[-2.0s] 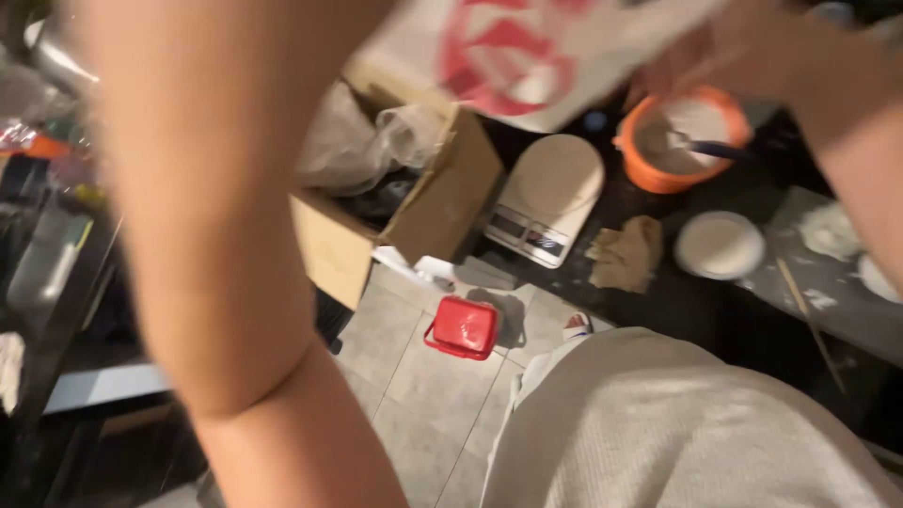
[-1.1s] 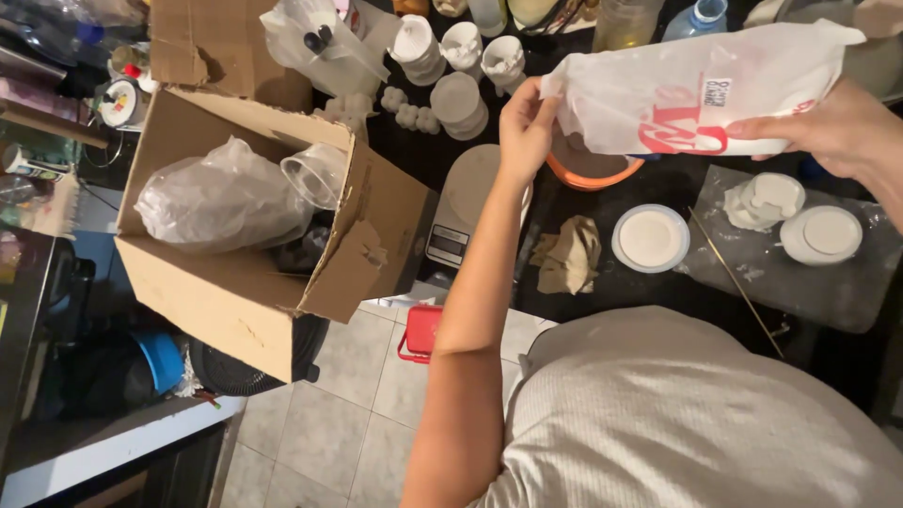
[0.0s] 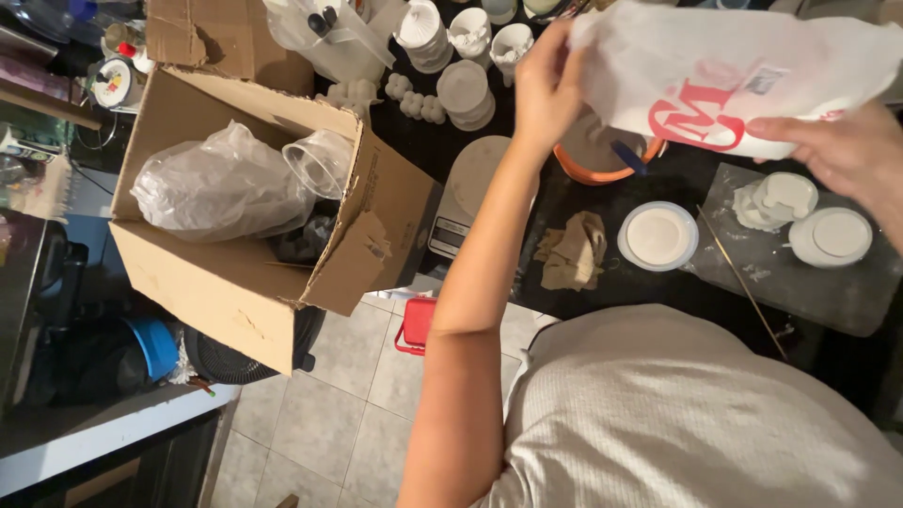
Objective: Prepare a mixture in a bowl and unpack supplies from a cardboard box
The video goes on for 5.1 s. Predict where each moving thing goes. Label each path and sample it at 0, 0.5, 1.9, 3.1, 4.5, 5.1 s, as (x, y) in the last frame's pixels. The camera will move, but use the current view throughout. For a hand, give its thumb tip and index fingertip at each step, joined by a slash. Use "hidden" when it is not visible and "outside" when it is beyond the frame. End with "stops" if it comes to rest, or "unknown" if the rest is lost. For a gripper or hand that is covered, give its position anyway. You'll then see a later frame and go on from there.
white plastic bag with red logo: (727, 78) (777, 53) (579, 128) hidden (232, 118) (221, 100)
clear plastic cup: (320, 164) (320, 164) hidden (311, 202) (271, 205) (333, 175)
black plastic bag: (303, 237) (303, 237) (303, 237) (303, 237) (303, 237) (340, 212)
translucent plastic bag: (223, 186) (223, 186) (223, 186) (166, 202) (115, 162) (115, 162)
left hand: (579, 46)/(592, 34) outside (439, 89)/(447, 69) (120, 203)/(123, 193) (225, 95)/(233, 94) (319, 248)/(316, 223)
right hand: (755, 131)/(768, 76) (760, 128)/(775, 80) (565, 131)/(550, 152) (311, 203)/(310, 178) (303, 219)/(303, 189) (275, 159)/(292, 133)

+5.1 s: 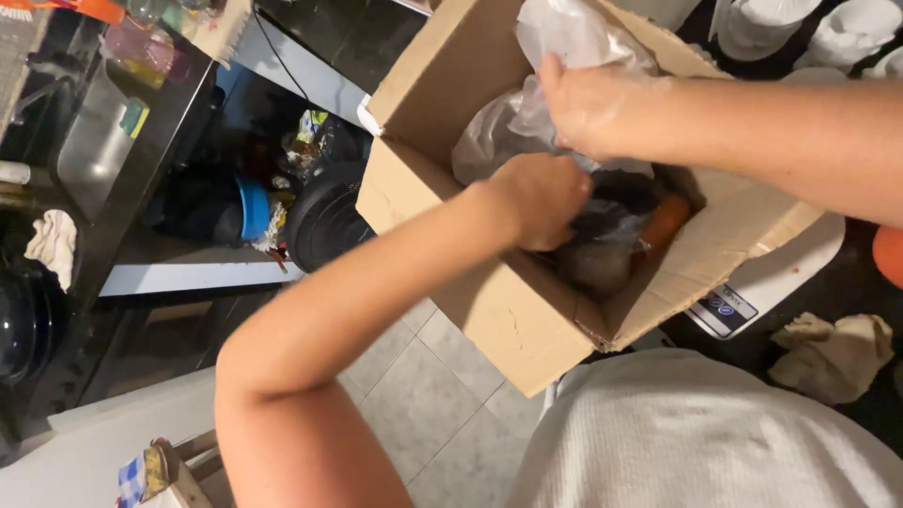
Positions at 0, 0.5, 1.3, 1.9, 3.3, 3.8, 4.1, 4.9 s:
white plastic bag with red logo: (578, 35) (572, 24) (599, 58) stops
clear plastic cup: (614, 162) (605, 149) (626, 199) (664, 231) hidden hidden (541, 123) (802, 102)
black plastic bag: (607, 212) (577, 201) (534, 220) (529, 176) (551, 171) (549, 165) (547, 161) (551, 170)
left hand: (566, 244)/(564, 209) (514, 239)/(510, 234) (503, 197)/(497, 177) (432, 127)/(442, 105) (456, 87)/(483, 58) (453, 93)/(481, 58) (451, 84)/(484, 59) (466, 124)/(474, 77)
right hand: (555, 117)/(581, 89) (547, 133)/(571, 71) (667, 210)/(642, 171) (683, 257)/(655, 201) (489, 143)/(490, 137) (526, 148)/(543, 148) (549, 113)/(556, 129) outside/(838, 97)

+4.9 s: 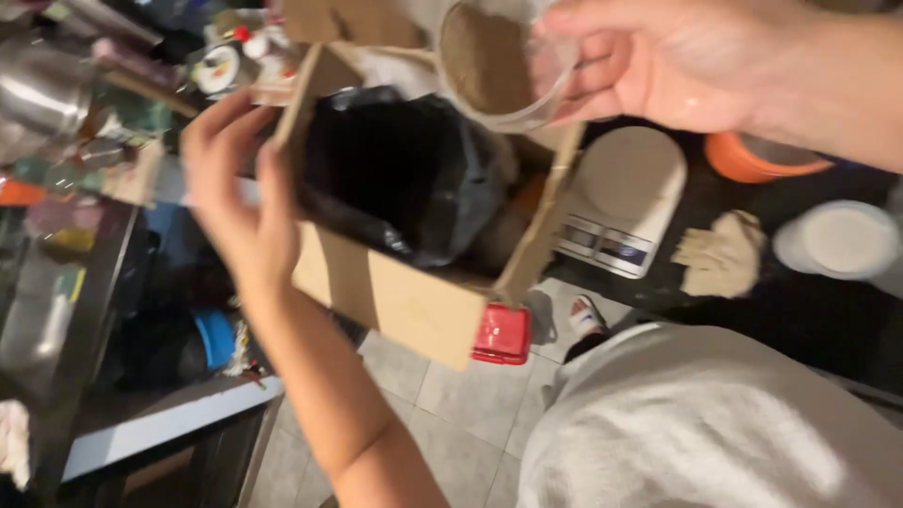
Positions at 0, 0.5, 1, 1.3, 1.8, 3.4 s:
clear plastic cup: (505, 59) (863, 71) (818, 85) (817, 82) (820, 83) (587, 69)
left hand: (270, 146)/(271, 115) (673, 430)/(663, 407) (701, 416)/(693, 398) (705, 411)/(701, 396) (710, 412)/(704, 398) (457, 290)/(413, 239)
right hand: (557, 32)/(527, 49) (894, 75)/(901, 50) (823, 96)/(863, 46) (822, 93)/(859, 41) (823, 91)/(855, 41) (598, 31)/(578, 35)

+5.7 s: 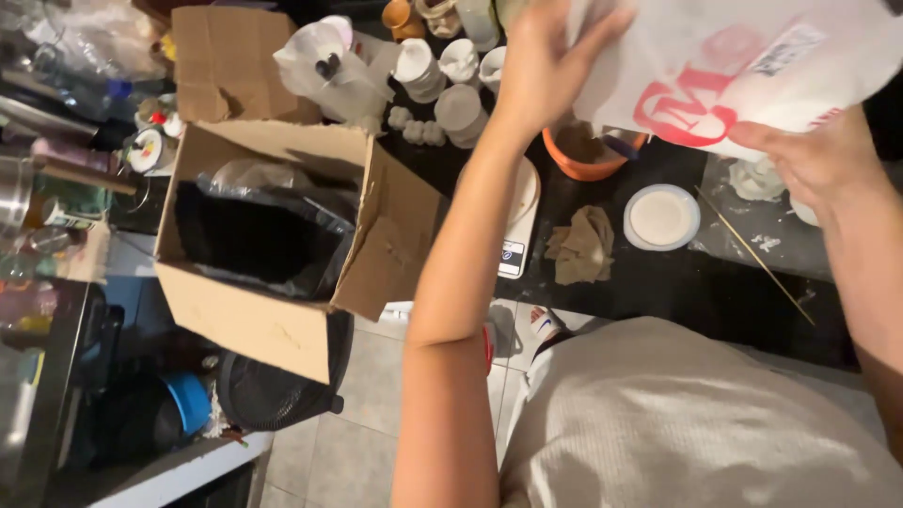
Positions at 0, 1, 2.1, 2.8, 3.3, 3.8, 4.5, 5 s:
white plastic bag with red logo: (734, 71) (655, 72) (603, 84) (317, 197) (292, 180) stops
right hand: (736, 135)/(769, 66) (694, 108)/(736, 83) (580, 136)/(547, 89) unknown

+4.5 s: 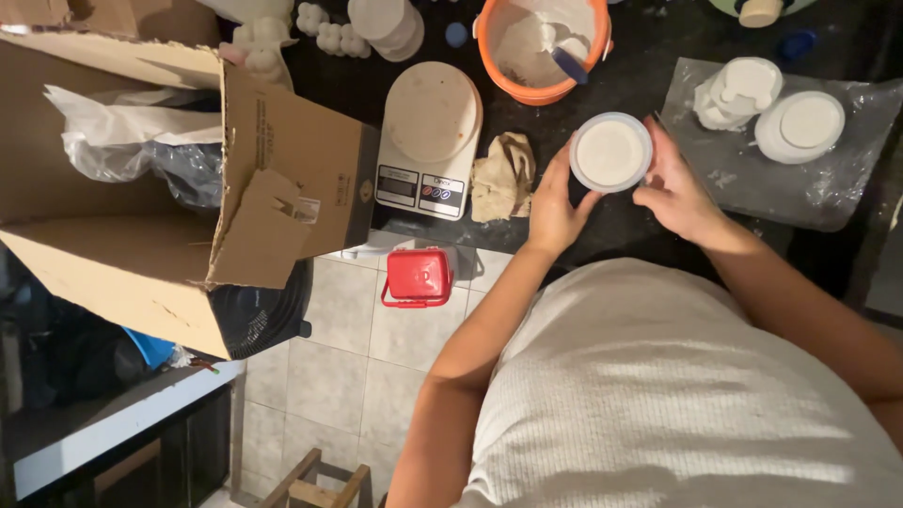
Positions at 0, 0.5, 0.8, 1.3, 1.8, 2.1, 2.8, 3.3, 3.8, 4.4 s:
left hand: (606, 186)/(576, 140) (605, 196)/(563, 142) (605, 195)/(568, 142) (604, 194)/(565, 144) (617, 193)/(563, 133) (614, 193)/(565, 136) (616, 193)/(565, 135) (613, 191)/(565, 136) (612, 193)/(572, 127) (618, 191)/(575, 121)
right hand: (636, 194)/(651, 117) (640, 177)/(640, 122) (678, 141)/(651, 113) (672, 150)/(635, 125) (668, 132)/(631, 110) (652, 129)/(604, 115) (643, 117)/(600, 107) (639, 116)/(605, 105) (597, 195)/(628, 125) (601, 189)/(629, 125)

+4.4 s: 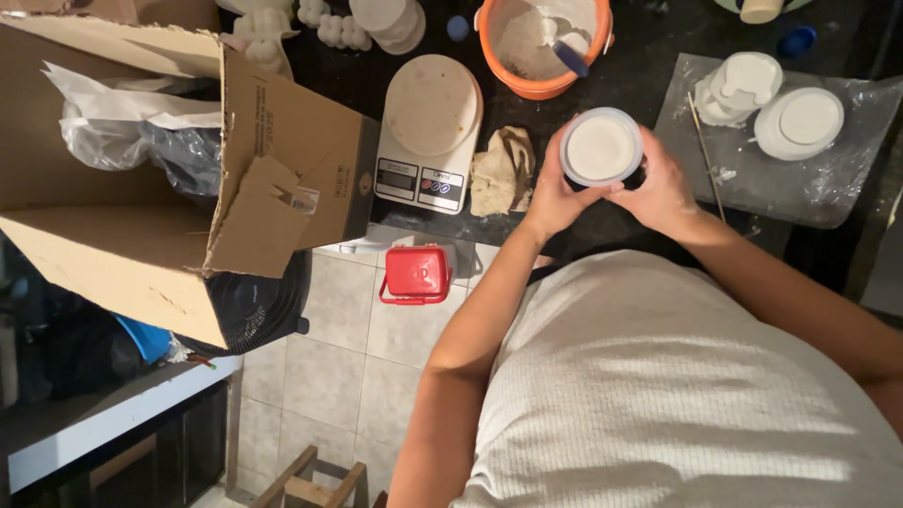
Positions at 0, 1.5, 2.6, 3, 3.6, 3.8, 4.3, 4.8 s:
round white mold with translucent rim: (601, 147) (601, 140) (646, 137) outside outside (735, 149) (608, 165) (606, 164)
left hand: (620, 187)/(578, 117) (546, 172)/(549, 181) (629, 198)/(601, 115) unknown
right hand: (603, 186)/(631, 122) (635, 150)/(637, 151) (640, 199)/(675, 99) outside unknown

